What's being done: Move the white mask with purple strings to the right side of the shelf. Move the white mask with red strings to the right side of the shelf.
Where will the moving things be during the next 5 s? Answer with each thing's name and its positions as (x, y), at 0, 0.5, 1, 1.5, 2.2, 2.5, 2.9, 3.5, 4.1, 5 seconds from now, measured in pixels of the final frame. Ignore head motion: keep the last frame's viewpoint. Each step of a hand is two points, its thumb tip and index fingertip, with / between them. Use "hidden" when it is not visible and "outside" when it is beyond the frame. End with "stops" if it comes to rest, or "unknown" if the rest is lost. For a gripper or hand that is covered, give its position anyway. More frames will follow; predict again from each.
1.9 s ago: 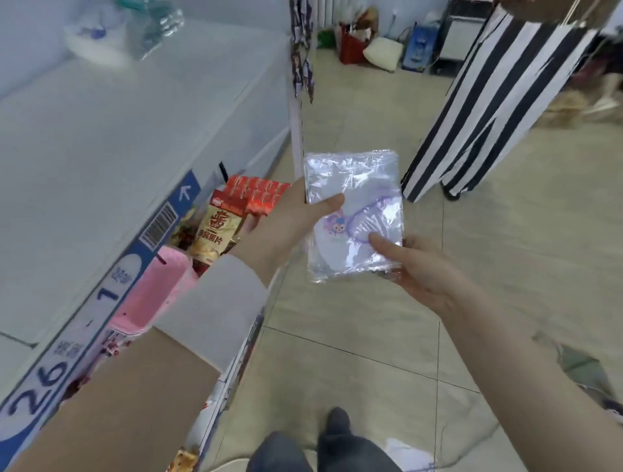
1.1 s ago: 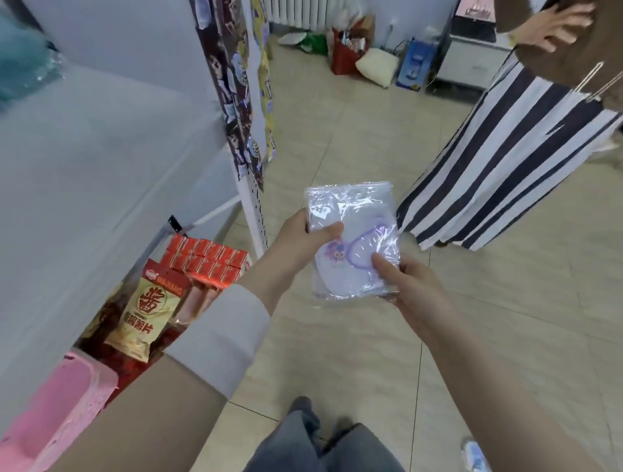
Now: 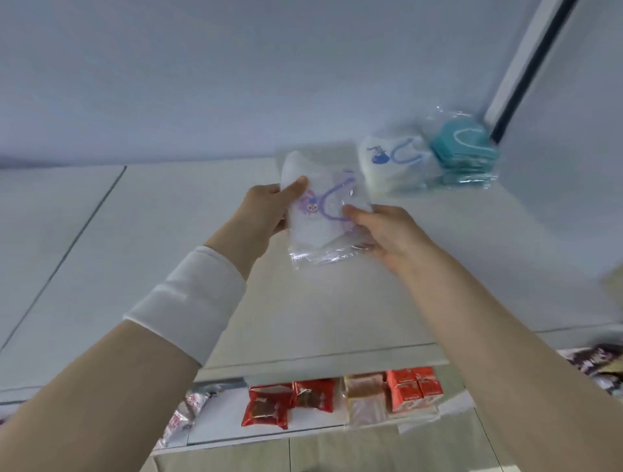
white mask pack with purple strings: (325, 205) (327, 178) (335, 172) stops
left hand: (306, 181)/(307, 199) (311, 169)/(304, 180) (317, 160)/(308, 173) (311, 147)/(302, 168) (119, 269)/(93, 230) outside unknown
right hand: (340, 212)/(347, 218) (335, 186)/(353, 187) (339, 201)/(353, 176) (328, 201)/(356, 170) (193, 267)/(199, 214) outside outside outside outside outside

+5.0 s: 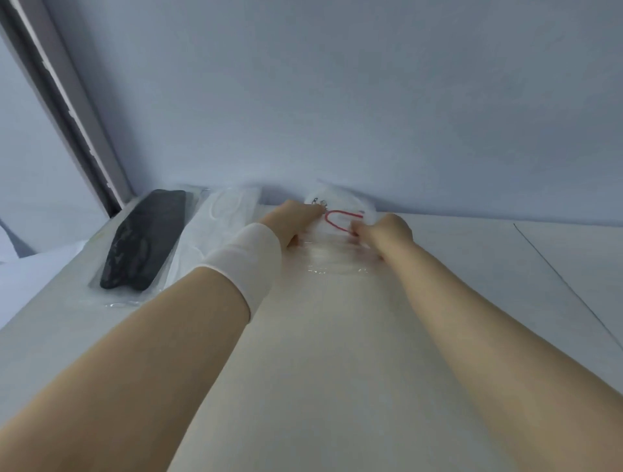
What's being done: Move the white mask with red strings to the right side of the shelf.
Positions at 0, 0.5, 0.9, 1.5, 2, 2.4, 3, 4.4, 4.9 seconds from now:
white mask pack with red strings: (340, 226) (346, 221) (334, 258) (331, 266) (471, 336) outside hidden outside outside
left hand: (324, 206)/(313, 224) (329, 214)/(328, 213) (313, 262)/(310, 224) (312, 248)/(306, 232) (471, 302)/(440, 276) outside unknown
right hand: (352, 225)/(362, 232) (355, 226)/(360, 226) (343, 282)/(363, 250) (341, 287)/(364, 264) (483, 378)/(476, 380) outside unknown

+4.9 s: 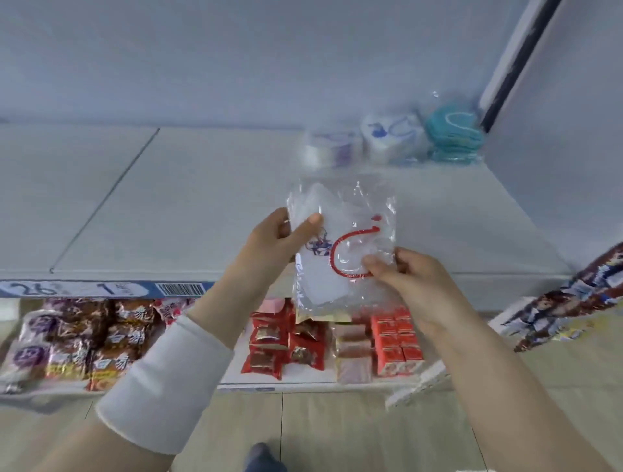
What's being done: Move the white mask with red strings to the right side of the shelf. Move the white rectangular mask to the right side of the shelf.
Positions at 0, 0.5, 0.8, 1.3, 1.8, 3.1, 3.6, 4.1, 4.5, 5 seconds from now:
white mask pack with red strings: (343, 247) (258, 158) (265, 146) (275, 138) (274, 138) hidden hidden hidden hidden hidden
left hand: (330, 212)/(319, 222) (242, 144)/(237, 153) (256, 136)/(246, 142) (265, 125)/(252, 136) (252, 125)/(251, 140) outside outside outside outside outside
right hand: (361, 256)/(363, 260) (263, 152)/(279, 161) (273, 152)/(285, 140) (299, 187)/(294, 163) (298, 187)/(296, 163) outside outside outside outside outside

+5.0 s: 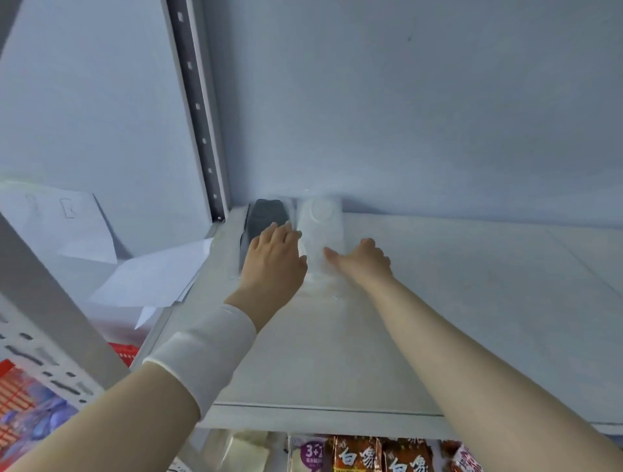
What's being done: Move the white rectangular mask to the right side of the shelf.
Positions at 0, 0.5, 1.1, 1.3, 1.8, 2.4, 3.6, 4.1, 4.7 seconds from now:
white rectangular mask pack: (322, 238) (318, 243) (380, 248) (388, 279) (408, 280) (382, 281) outside outside outside
left hand: (306, 249)/(298, 221) (283, 238)/(274, 212) (359, 252)/(354, 192) (378, 290)/(387, 233) (368, 282)/(375, 242) (346, 289)/(305, 215) outside outside outside
right hand: (325, 246)/(362, 246) (313, 253)/(333, 256) (397, 266)/(403, 240) (419, 295)/(408, 263) (429, 297)/(446, 252) (421, 290)/(439, 273) outside unknown

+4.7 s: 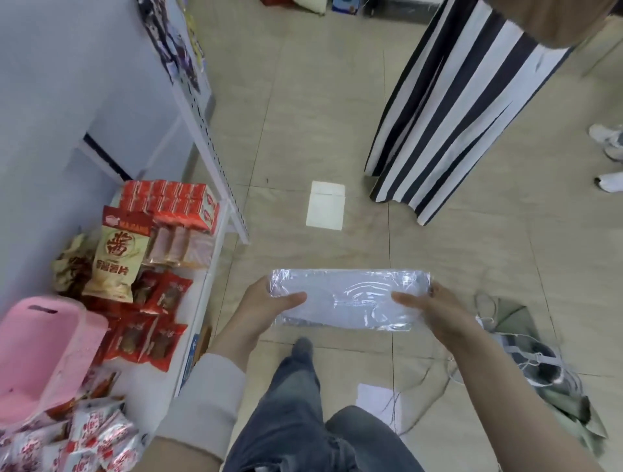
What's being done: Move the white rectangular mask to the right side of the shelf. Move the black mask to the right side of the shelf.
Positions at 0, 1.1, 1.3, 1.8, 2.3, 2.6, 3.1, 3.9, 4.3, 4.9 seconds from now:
white rectangular mask pack: (350, 299) (139, 97) (25, 137) outside outside outside outside outside stops
left hand: (307, 298)/(301, 280) (75, 99)/(27, 124) outside unknown
right hand: (390, 298)/(394, 285) (171, 49)/(181, 35) (55, 65)/(56, 55) outside outside outside outside unknown

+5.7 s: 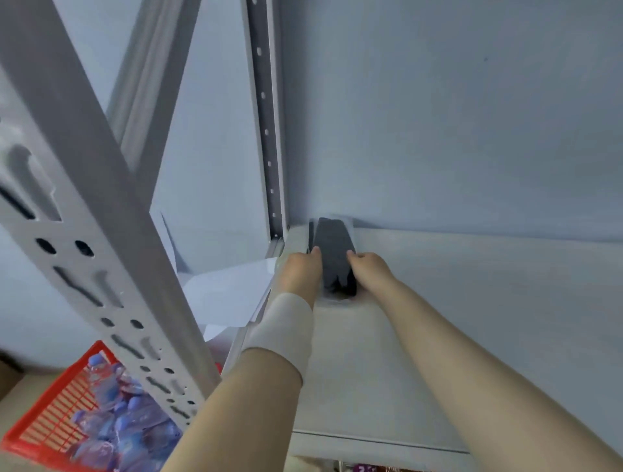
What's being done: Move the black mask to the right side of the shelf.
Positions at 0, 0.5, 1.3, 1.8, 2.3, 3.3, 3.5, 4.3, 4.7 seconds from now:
black mask pack: (334, 256) (339, 252) (419, 303) (414, 311) (425, 308) (429, 316) (486, 343) outside hidden
left hand: (313, 247)/(312, 268) (331, 252)/(329, 267) (414, 292)/(413, 211) (386, 314)/(384, 279) (383, 312)/(396, 262) (382, 299)/(367, 280) (441, 315)/(420, 289) outside unknown
right hand: (347, 250)/(346, 269) (345, 262)/(344, 266) (451, 310)/(442, 289) (449, 320)/(438, 293) (463, 323)/(474, 301) (487, 329)/(497, 314) (563, 366)/(574, 358) unknown

